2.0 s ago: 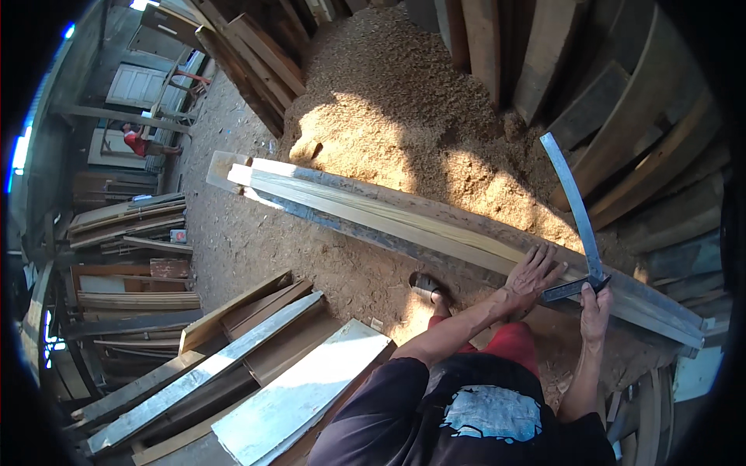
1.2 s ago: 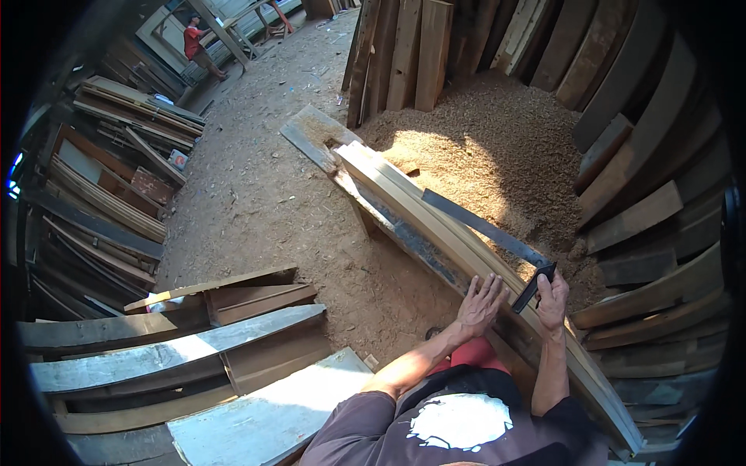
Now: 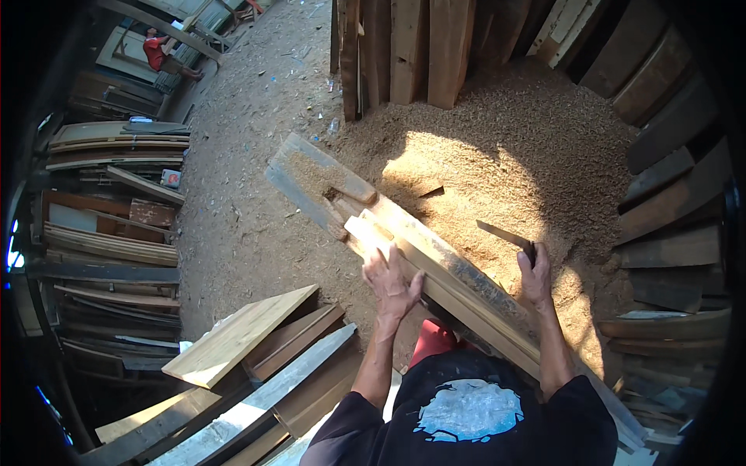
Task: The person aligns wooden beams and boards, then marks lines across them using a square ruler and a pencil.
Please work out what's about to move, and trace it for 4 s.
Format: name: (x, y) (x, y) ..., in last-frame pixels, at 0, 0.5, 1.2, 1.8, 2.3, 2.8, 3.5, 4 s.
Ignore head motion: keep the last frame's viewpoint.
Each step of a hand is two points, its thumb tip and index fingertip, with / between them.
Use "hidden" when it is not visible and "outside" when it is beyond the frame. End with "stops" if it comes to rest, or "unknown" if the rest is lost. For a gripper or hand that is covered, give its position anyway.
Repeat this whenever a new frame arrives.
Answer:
metal try square with black handle: (511, 238) (480, 269) (483, 264) (407, 209) (393, 222) (390, 255) (375, 260) (370, 261)
black pencil: hidden hidden hidden (470, 199) (448, 202) (435, 222) (416, 229) (415, 225)
long pale wooden board: (455, 303) (435, 278) (414, 245) (373, 196) (373, 196) (420, 274) (438, 295) (449, 303)
long wooden board with holes: (463, 291) (444, 273) (431, 266) (423, 251) (423, 251) (460, 293) stops
left hand: (422, 276)/(392, 246) (369, 237)/(367, 229) (361, 224)/(376, 235) (344, 268)/(356, 271) (446, 284)/(438, 258) (462, 292)/(454, 283) (449, 296)/(441, 289) (444, 260)/(410, 227)
right hand: (520, 250)/(523, 255) (474, 292)/(490, 283) (479, 286)/(492, 276) (453, 200)/(455, 207) (434, 207)/(442, 217) (428, 229)/(434, 234) (406, 236)/(415, 236) (408, 233)/(422, 231)

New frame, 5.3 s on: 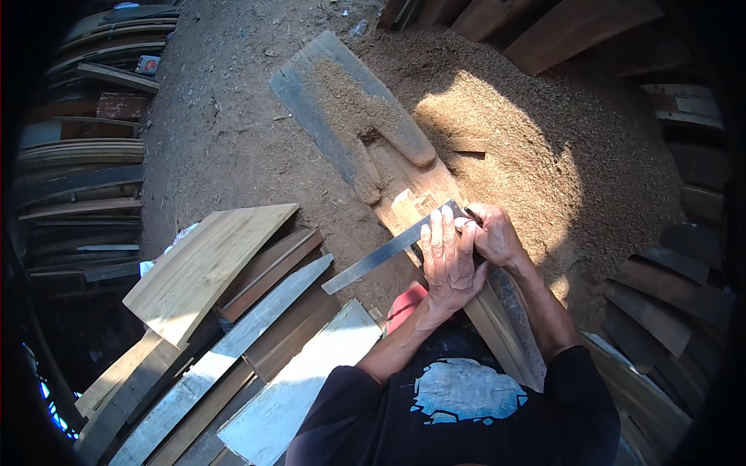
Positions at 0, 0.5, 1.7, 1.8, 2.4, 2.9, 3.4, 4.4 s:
metal try square with black handle: (399, 243) (398, 244) (396, 246) (396, 246) (395, 247) (399, 243) (400, 242) (409, 257)
black pencil: (473, 216) (473, 216) (463, 194) (464, 194) (463, 197) (486, 183) (482, 192) (475, 223)
left hand: (488, 262)/(470, 220) (488, 261)/(468, 221) (487, 259)/(481, 230) (488, 258)/(481, 230) (488, 258)/(480, 227) (488, 260)/(483, 230) (486, 261)/(480, 232) (493, 277)/(485, 242)
right hand: (463, 224)/(472, 225) (466, 226)/(476, 226) (451, 206)/(449, 199) (450, 207)/(447, 203) (449, 209)/(453, 201) (469, 193)/(467, 185) (473, 202)/(470, 195) (471, 242)/(476, 246)

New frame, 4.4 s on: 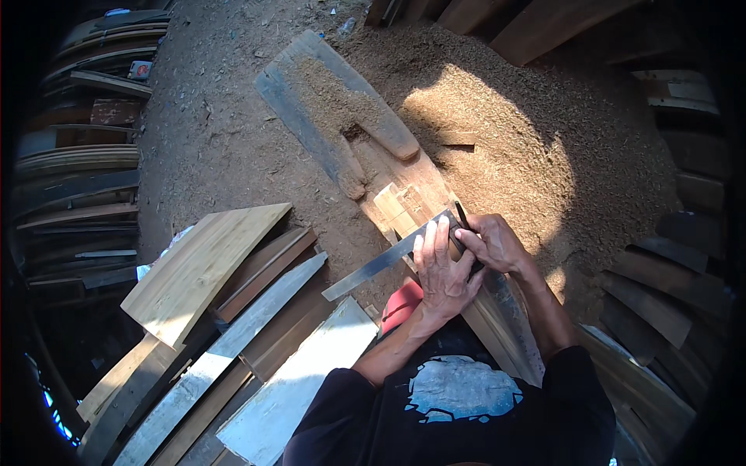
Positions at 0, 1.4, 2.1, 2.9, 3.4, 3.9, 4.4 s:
metal try square with black handle: (396, 252) (394, 249) (395, 247) (408, 260) (420, 276) (417, 274) (414, 272)
black pencil: (462, 216) (464, 202) (464, 201) (468, 229) (480, 243) (482, 237) (481, 234)
left hand: (482, 270)/(472, 234) (483, 264)/(473, 232) (481, 264)/(475, 236) (487, 281)/(480, 248) (497, 296)/(492, 269) (498, 289)/(489, 262) (496, 285)/(489, 255)
right hand: (458, 234)/(464, 239) (445, 215)/(443, 205) (445, 207)/(446, 201) (467, 242)/(468, 242) (477, 264)/(483, 262) (477, 258)/(477, 259) (476, 255)/(470, 253)

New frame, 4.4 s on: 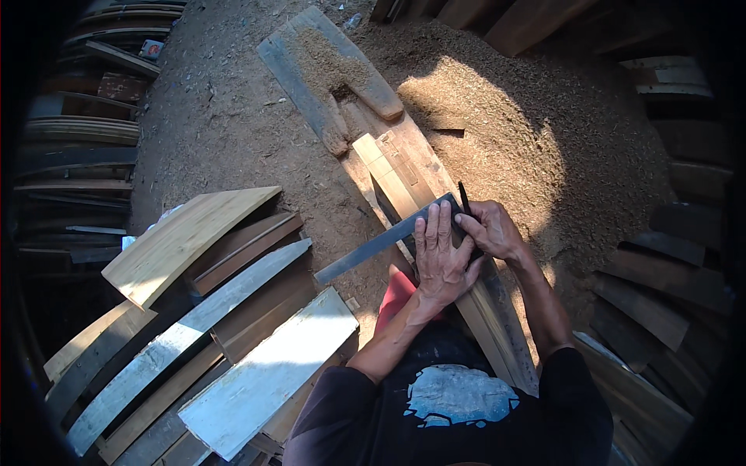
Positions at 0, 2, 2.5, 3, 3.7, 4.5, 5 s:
right hand: (459, 218)/(453, 219) (457, 199)/(451, 199) (441, 201)/(441, 194) (439, 204)/(434, 200) (444, 203)/(444, 196) (461, 222)/(459, 223) (461, 220)/(458, 220)

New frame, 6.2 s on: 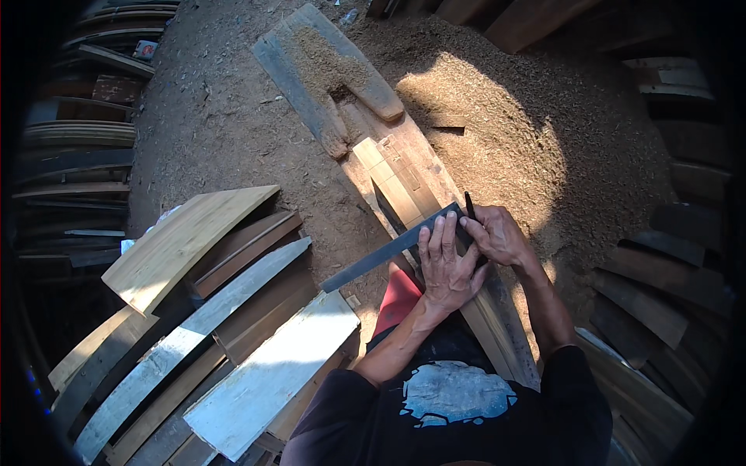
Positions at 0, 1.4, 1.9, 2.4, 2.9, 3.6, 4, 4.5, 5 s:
metal try square with black handle: (397, 245) (398, 245) (397, 245) (399, 239) (565, 189) (535, 309) (536, 400) (448, 404) (410, 397)
black pencil: (470, 206) (466, 205) (446, 214) (468, 209) (597, 240) hidden hidden hidden hidden
left hand: (485, 264)/(480, 232) (488, 261)/(477, 229) (485, 262)/(476, 228) (483, 263)/(479, 229) (476, 248)/(470, 220) (473, 264)/(478, 233) (462, 255)/(469, 226) (487, 326)/(524, 317) (495, 327)/(522, 312)
right hand: (466, 217)/(465, 220) (446, 214)/(445, 208) (433, 221)/(433, 215) (461, 220)/(460, 219) (581, 231)/(570, 228) (524, 305)/(524, 309) (526, 389)/(524, 391) (451, 395)/(445, 396) (406, 395)/(400, 392)

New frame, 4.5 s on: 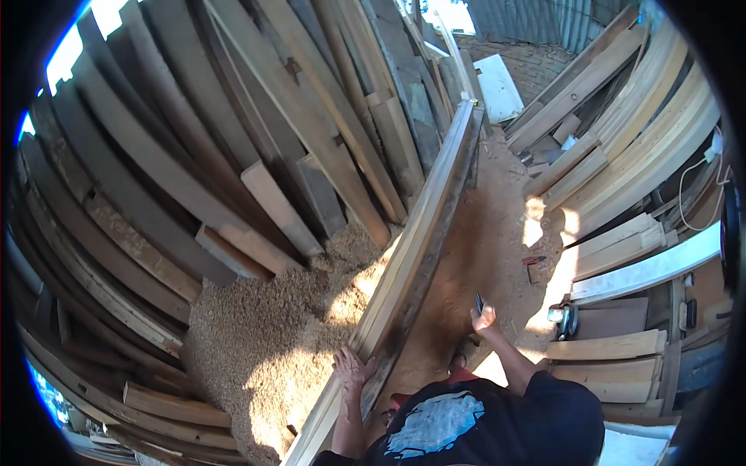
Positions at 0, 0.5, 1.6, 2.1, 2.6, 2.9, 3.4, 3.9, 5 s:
metal try square with black handle: (479, 304) (520, 312) (513, 197) (464, 135) (462, 138) (467, 137) (434, 137) (431, 177) (428, 187)
long pale wooden board: (402, 280) (402, 280) (402, 280) (402, 280) (402, 280) (402, 280) (440, 240) (440, 244) (458, 265)
long wooden board with holes: (392, 275) (392, 275) (392, 275) (392, 275) (392, 275) (392, 275) (433, 239) (431, 222) (436, 249)
left hand: (369, 366)/(339, 349) (365, 360)/(338, 353) (438, 214)/(426, 193) (438, 220)/(416, 213) (440, 216)/(418, 211) (426, 207)/(396, 220) (396, 289)/(413, 321) (393, 285)/(411, 320) (426, 301)/(425, 312)
right hand: (466, 315)/(475, 313) (519, 322)/(523, 325) (509, 199)/(508, 203) (456, 139)/(463, 145) (448, 144)/(457, 147) (455, 141)/(465, 147) (434, 144)/(442, 145) (437, 178)/(441, 175) (449, 195)/(437, 190)

